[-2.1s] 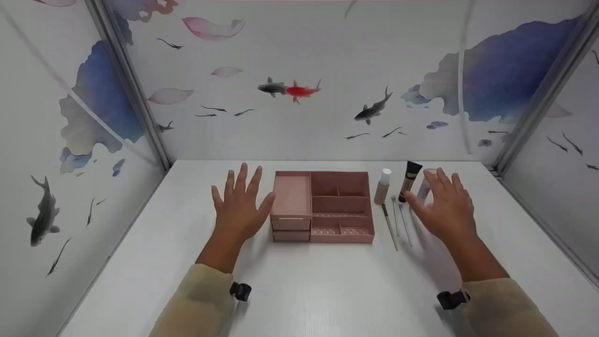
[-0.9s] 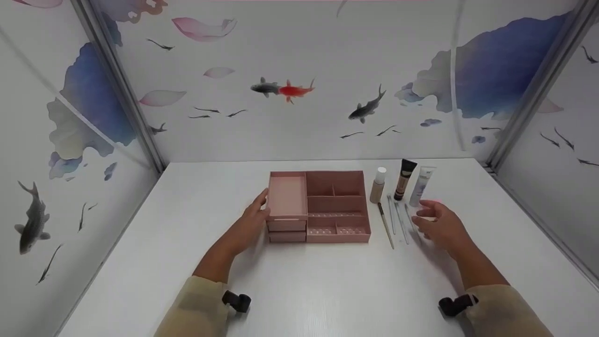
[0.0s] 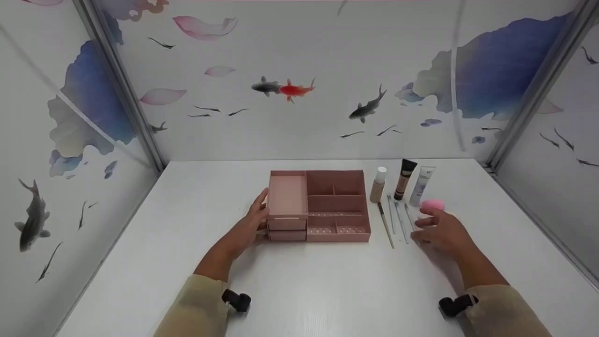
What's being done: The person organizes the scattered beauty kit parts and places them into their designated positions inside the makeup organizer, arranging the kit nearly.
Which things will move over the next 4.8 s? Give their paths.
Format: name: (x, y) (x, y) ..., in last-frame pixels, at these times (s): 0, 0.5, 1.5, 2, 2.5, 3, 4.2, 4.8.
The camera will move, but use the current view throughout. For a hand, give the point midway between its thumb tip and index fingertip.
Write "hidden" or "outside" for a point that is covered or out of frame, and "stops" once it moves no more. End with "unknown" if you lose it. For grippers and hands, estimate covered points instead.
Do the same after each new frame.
slim white makeup brush: (413, 222) (413, 222) (416, 212) (403, 208) (381, 204) (355, 201) (288, 184) (281, 191)
right hand: (416, 222) (417, 226) (418, 214) (404, 211) (384, 210) (358, 202) (292, 183) (285, 190)

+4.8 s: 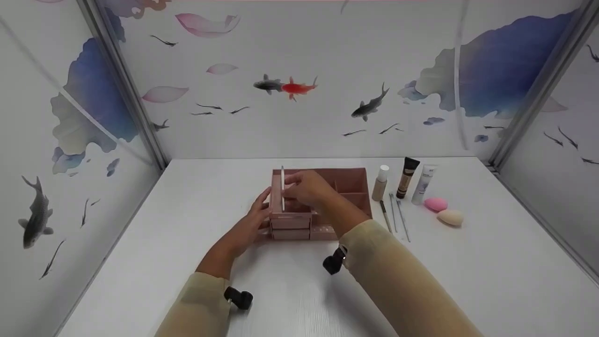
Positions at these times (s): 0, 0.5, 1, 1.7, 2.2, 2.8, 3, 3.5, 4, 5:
right hand: (287, 188) (288, 188) (288, 187) (311, 186) (340, 193) (379, 192) (393, 195) (409, 199) (410, 207) (405, 218)

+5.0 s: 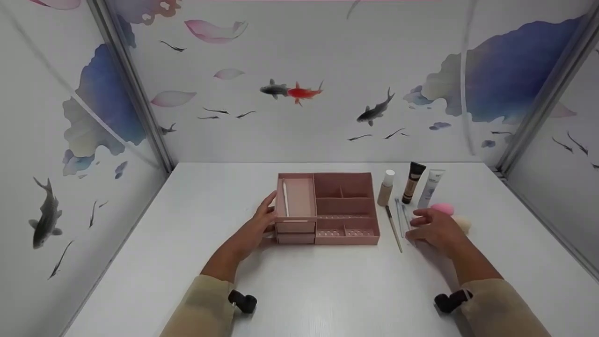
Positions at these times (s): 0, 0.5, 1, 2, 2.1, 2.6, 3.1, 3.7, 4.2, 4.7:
white makeup brush: (409, 225) (408, 225) (413, 226) (408, 214) (406, 212) (384, 208) (368, 208) (322, 195) (303, 185) (299, 188)
right hand: (411, 223) (411, 224) (417, 225) (408, 214) (406, 212) (386, 210) (370, 209) (326, 194) (307, 185) (303, 187)

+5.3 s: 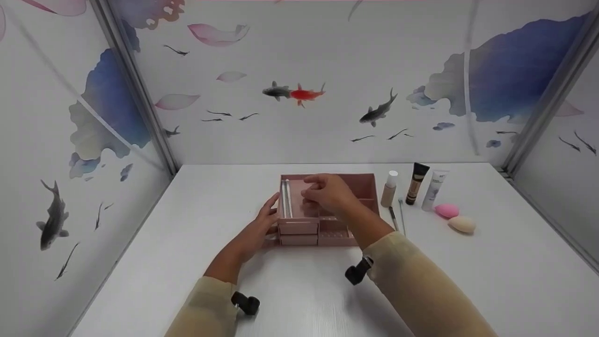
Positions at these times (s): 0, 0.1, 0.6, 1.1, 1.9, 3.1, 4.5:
right hand: (307, 188) (309, 187) (333, 187) (357, 193) (406, 205) (409, 218) (410, 221)

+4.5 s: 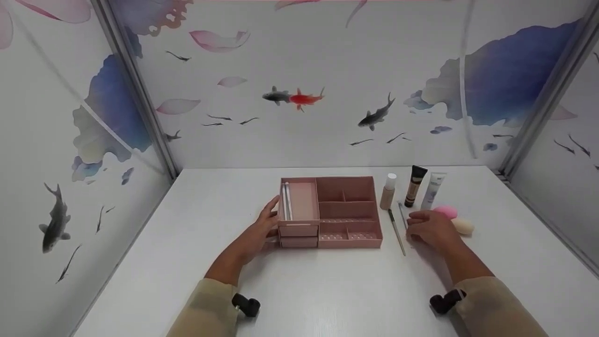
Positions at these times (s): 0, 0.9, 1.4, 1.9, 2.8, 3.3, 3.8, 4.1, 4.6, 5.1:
white makeup brush with rounded tip: (403, 220) (406, 217) (406, 212) (406, 205) (384, 206) (352, 206) (322, 197) (314, 192) (309, 189) (299, 201)
right hand: (409, 223) (409, 221) (406, 214) (407, 207) (387, 210) (356, 212) (326, 200) (319, 193) stops

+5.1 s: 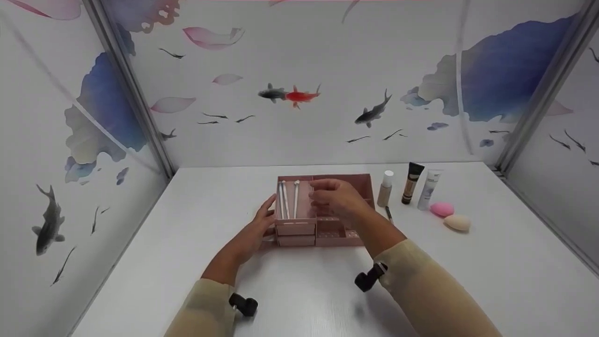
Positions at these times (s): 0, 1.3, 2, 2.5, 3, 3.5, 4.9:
beige-handled brush with dark tip: (389, 214) (389, 214) (389, 214) (389, 214) (389, 214) (389, 214) (396, 229)
right hand: (315, 190) (385, 197) (399, 205) (400, 209) (399, 215) (396, 221) (400, 224)

